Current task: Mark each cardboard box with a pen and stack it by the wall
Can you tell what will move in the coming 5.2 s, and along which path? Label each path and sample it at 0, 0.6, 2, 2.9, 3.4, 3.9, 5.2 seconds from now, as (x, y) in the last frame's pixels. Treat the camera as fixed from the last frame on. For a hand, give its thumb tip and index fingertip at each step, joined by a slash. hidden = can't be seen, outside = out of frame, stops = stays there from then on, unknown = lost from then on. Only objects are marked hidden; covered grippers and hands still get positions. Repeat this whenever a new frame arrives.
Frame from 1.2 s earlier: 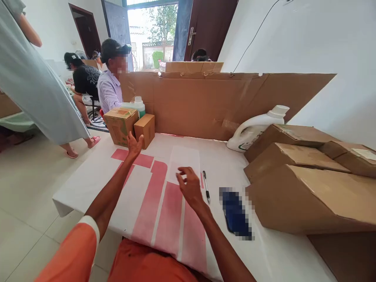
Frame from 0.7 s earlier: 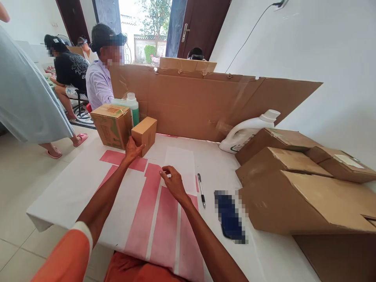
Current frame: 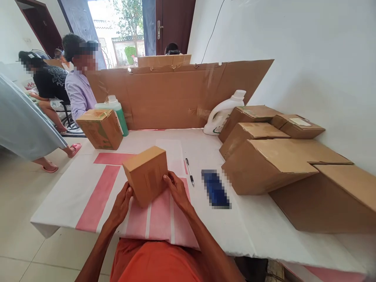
small brown cardboard box: (146, 175) (145, 192) (158, 183) (160, 204) (157, 206) (158, 206) (164, 206)
black and white pen: (190, 172) (190, 172) (190, 172) (190, 172) (190, 166) (201, 164) (173, 194)
left hand: (130, 187)/(137, 184) (124, 194)/(121, 185) (138, 159)/(152, 166) (153, 181)/(146, 172) (145, 185)/(134, 171) (151, 192)/(136, 171) (156, 194)/(144, 171)
right hand: (164, 176)/(161, 177) (164, 204)/(164, 189) (174, 169)/(178, 170) (162, 181)/(170, 173) (185, 170)/(188, 171) (192, 166)/(195, 173) (164, 190)/(162, 192)

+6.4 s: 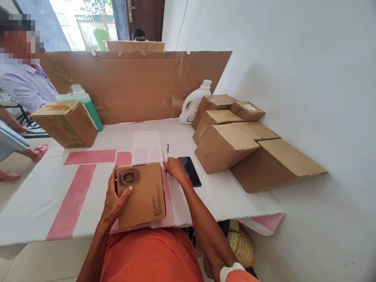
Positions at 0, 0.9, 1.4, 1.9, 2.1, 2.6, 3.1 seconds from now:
small brown cardboard box: (141, 195) (143, 169) (149, 163) (152, 167) (152, 167) (147, 166) (145, 164)
black and white pen: (167, 155) (169, 167) stops
black smartphone: (191, 172) (188, 177) (149, 176) (141, 173) (141, 174) (180, 155) (178, 160)
left hand: (132, 183)/(118, 166) (137, 168)/(125, 153) (143, 177)/(132, 158) (140, 178)/(134, 164) (140, 178)/(135, 166) (143, 179)/(135, 167) (140, 174)/(130, 165)
right hand: (166, 162)/(167, 165) (183, 182)/(186, 179) (148, 183)/(146, 174) (151, 170)/(139, 172) (150, 170)/(138, 174) (185, 150)/(180, 159) (182, 158)/(181, 161)

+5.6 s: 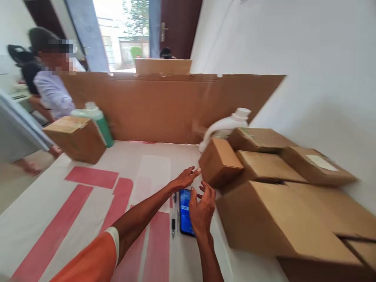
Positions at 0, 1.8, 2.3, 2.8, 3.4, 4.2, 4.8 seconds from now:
cardboard box with green print: (76, 139) (112, 188) (111, 215) (108, 220) (107, 214) (112, 209) (109, 215)
left hand: (200, 169)/(197, 167) (87, 216)/(104, 204) outside/(92, 242) outside/(86, 244) (66, 220)/(75, 199) (52, 258)/(68, 225) (66, 275)/(65, 223)
right hand: (193, 187)/(198, 179) (121, 224)/(140, 196) (149, 245)/(137, 217) (126, 252)/(144, 213) (123, 261)/(143, 223) (147, 216)/(144, 211) (157, 208)/(157, 217)

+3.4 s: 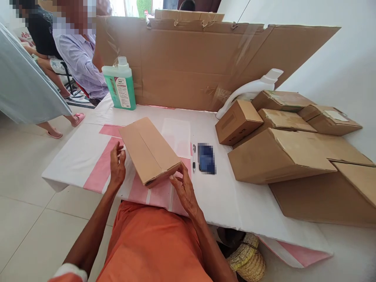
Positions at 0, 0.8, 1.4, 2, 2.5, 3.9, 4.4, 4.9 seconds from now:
cardboard box with green print: (149, 151) (158, 144) (164, 143) (157, 131) (147, 131) (157, 146) (193, 169) (187, 170)
left hand: (123, 149)/(120, 141) (130, 161)/(131, 147) (152, 161)/(149, 130) (145, 148)/(130, 111) (122, 117)/(124, 116) unknown
right hand: (170, 175)/(178, 159) (188, 148)/(179, 151) (199, 140)/(193, 152) (190, 132)/(173, 135) (207, 127)/(181, 122) (189, 141)/(193, 130) (207, 121)/(194, 137) (174, 126)/(174, 140)

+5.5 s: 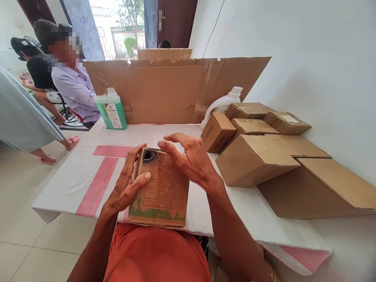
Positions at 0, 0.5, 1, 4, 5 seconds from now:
cardboard box with green print: (160, 188) (151, 200) (154, 203) (157, 195) (162, 198)
black and white pen: (198, 165) (198, 165) (198, 165) (237, 150) hidden
left hand: (150, 172)/(146, 146) (137, 167)/(141, 155) (137, 169)/(141, 163) (149, 188)/(142, 155) (152, 186)/(145, 153)
right hand: (155, 141)/(157, 146) (136, 164)/(151, 160) (148, 166)/(152, 161) (205, 136)/(199, 138) (189, 174)/(194, 174)

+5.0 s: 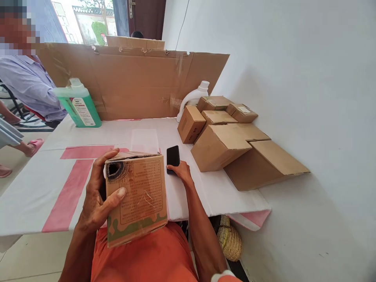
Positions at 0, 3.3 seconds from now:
cardboard box with green print: (136, 198) (126, 169)
black smartphone: (173, 160) (186, 173)
left hand: (125, 187)/(116, 153) (103, 168)/(110, 169)
right hand: (168, 167)/(173, 165) (145, 177)/(142, 181)

